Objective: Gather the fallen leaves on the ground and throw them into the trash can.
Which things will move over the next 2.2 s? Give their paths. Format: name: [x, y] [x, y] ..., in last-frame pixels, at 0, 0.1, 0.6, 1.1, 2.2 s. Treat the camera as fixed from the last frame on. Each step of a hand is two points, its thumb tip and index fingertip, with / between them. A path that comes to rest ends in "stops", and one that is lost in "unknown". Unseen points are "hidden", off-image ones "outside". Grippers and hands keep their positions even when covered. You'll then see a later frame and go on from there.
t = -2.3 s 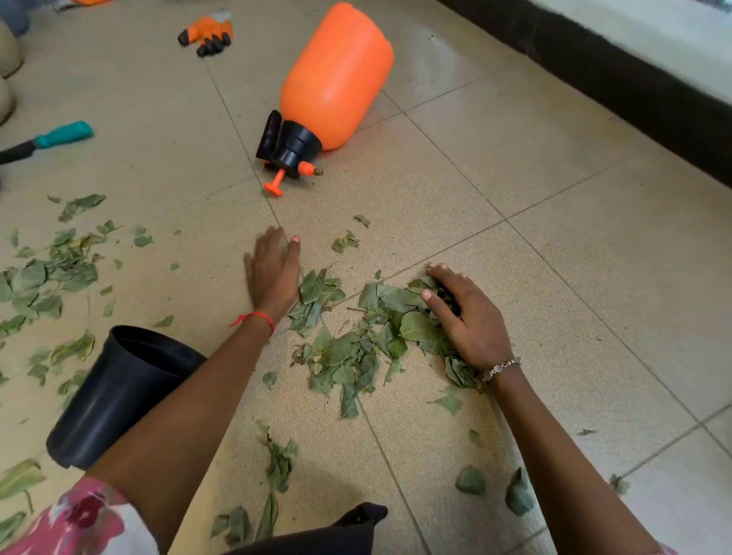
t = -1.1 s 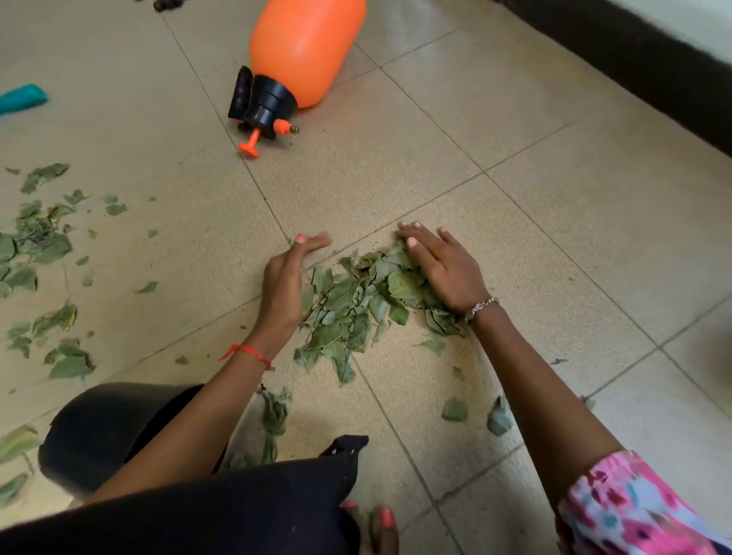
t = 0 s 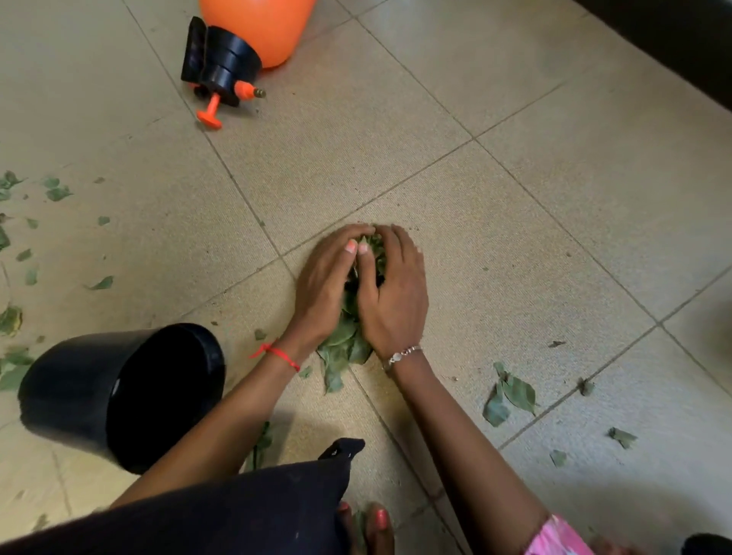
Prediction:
bunch of green leaves: [355, 303] [358, 305] [332, 317] [332, 332] [344, 308]
left hand: [354, 242]/[375, 232] [362, 243]/[381, 234] [343, 234]/[352, 216] [319, 245]/[330, 238] [325, 271]/[337, 256]
right hand: [364, 242]/[375, 223] [370, 236]/[368, 226] [345, 236]/[325, 222] [307, 224]/[313, 186] [353, 308]/[357, 256]

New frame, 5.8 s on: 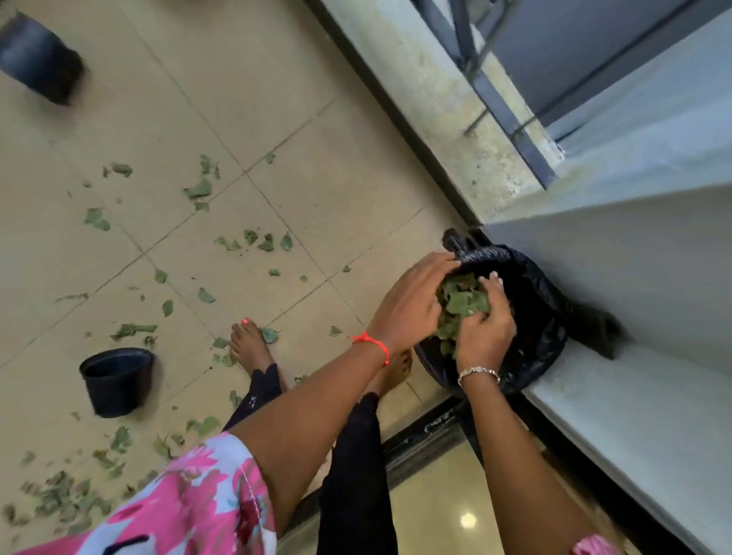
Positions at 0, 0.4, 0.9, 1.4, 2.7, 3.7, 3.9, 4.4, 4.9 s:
bunch of green leaves: [461, 303] [401, 314] hidden hidden hidden hidden hidden hidden hidden
small bunch of green leaves: hidden hidden hidden hidden [79, 217] [133, 239] [131, 240] [148, 249] [148, 249]
left hand: [427, 298]/[450, 258] [234, 255]/[232, 205] outside outside [149, 155]/[170, 209] [133, 242]/[140, 271] [134, 244]/[142, 271] [132, 293]/[142, 322] [130, 323]/[146, 350]
right hand: [483, 318]/[483, 280] [297, 259]/[260, 218] outside outside [114, 192]/[86, 186] [76, 227]/[68, 239] [72, 207]/[49, 199] [64, 296]/[47, 303] [56, 343]/[24, 350]

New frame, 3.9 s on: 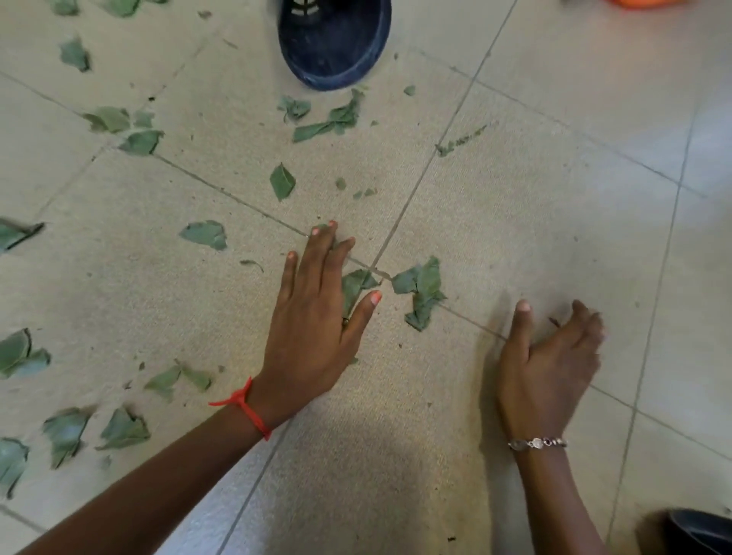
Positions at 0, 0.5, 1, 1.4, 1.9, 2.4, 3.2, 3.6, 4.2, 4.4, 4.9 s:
small bunch of green leaves: [398, 288] [368, 285] [368, 285] [368, 285] [368, 285] [349, 254] [346, 253] [319, 220] [278, 235] [270, 229] [229, 213]
left hand: [375, 286]/[347, 234] [329, 176]/[295, 132] [331, 127]/[291, 94] [330, 120]/[297, 82] [301, 109]/[293, 92] [283, 139]/[285, 117] [275, 149]/[286, 132] [294, 184]/[297, 155] [108, 376]/[54, 350] [127, 343]/[53, 335] [131, 324]/[108, 292]
right hand: [529, 307]/[576, 301] [458, 128]/[484, 111] [443, 59]/[486, 38] [367, 79]/[369, 52] [319, 121]/[312, 102] [440, 142]/[453, 131] [374, 167]/[352, 158] [315, 190]/[352, 167] [252, 312]/[318, 243] [216, 272]/[285, 206] [199, 214]/[247, 181]

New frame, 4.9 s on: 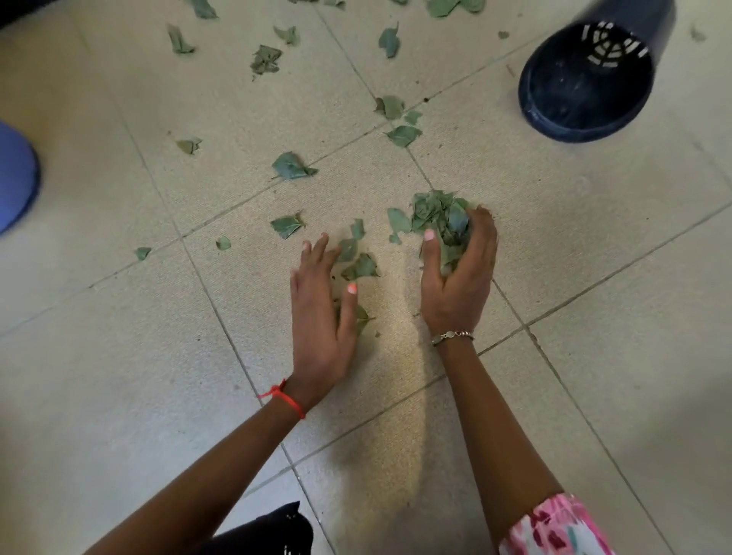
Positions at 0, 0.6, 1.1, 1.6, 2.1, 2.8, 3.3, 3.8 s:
small bunch of green leaves: [439, 223] [435, 226] [428, 229] [426, 228] [429, 227] [425, 224] [408, 240] [404, 265]
left hand: [352, 280]/[341, 245] [332, 236]/[313, 201] [235, 225]/[212, 193] [296, 204]/[278, 160] [236, 161]/[219, 134] [367, 200]/[378, 177] [385, 214]/[386, 176] [390, 223]/[394, 184]
right hand: [430, 226]/[469, 208] [418, 231]/[461, 206] [414, 235]/[462, 210] [411, 234]/[457, 210] [410, 234]/[456, 211] [413, 231]/[459, 203] [432, 223]/[455, 194] [448, 213]/[433, 202]

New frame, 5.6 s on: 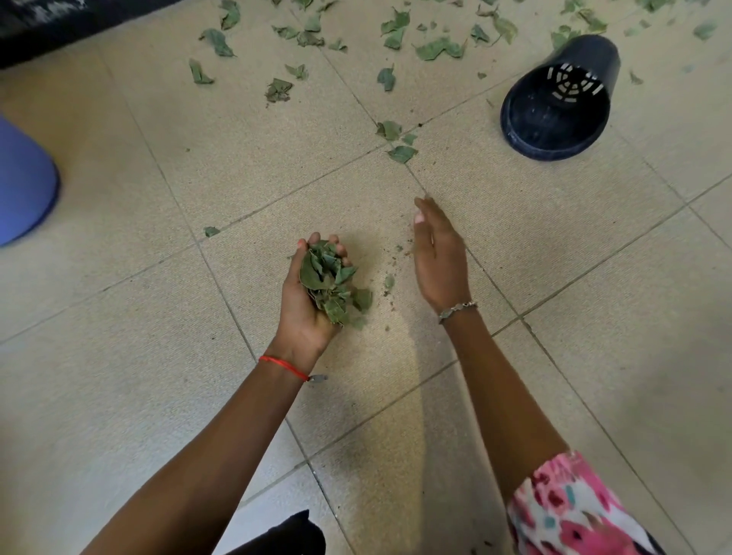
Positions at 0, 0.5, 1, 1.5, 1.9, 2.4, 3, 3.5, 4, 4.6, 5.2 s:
small bunch of green leaves: [327, 279] [307, 276] [256, 271] [180, 279] [218, 292] [255, 285] [272, 288] [306, 152] hidden outside outside
left hand: [310, 240]/[321, 238] [293, 238]/[303, 235] [238, 236]/[244, 232] [159, 249]/[162, 235] [199, 261]/[203, 254] [240, 253]/[246, 245] [264, 253]/[264, 248] [246, 62]/outside unknown
right hand: [413, 212]/[411, 191] [340, 336]/[394, 264] [303, 269]/[323, 229] [210, 247]/[197, 214] [307, 268]/[306, 261] [322, 292]/[300, 274] [351, 252]/[341, 238] [414, 128]/[402, 75] unknown

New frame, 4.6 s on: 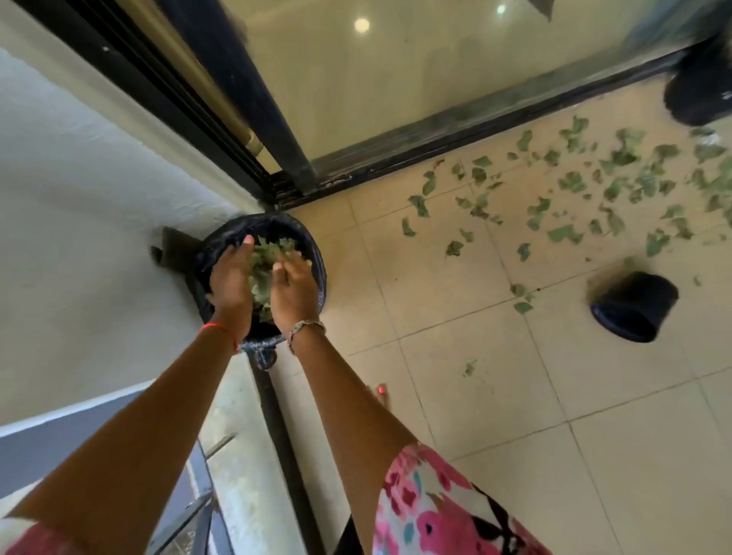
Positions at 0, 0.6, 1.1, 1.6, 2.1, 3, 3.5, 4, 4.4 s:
small bunch of green leaves: [263, 280] [326, 284] hidden hidden hidden hidden hidden hidden hidden
loose green and dry leaves: hidden [539, 299] [539, 299] [541, 254] [518, 254] [490, 257] [488, 247] [485, 236] [491, 243]
left hand: [248, 230]/[254, 248] [503, 304]/[504, 298] [501, 282]/[506, 266] [532, 246]/[536, 236] [509, 244]/[512, 224] [473, 239]/[474, 220] [460, 223]/[448, 195] [469, 183]/[463, 168] [480, 200]/[490, 198]
right hand: [276, 263]/[273, 253] [510, 340]/[519, 335] [500, 323]/[524, 349] [543, 243]/[559, 241] [518, 236]/[536, 228] [496, 236]/[525, 226] [493, 236]/[523, 224] [495, 234]/[523, 224] [489, 242]/[523, 226]

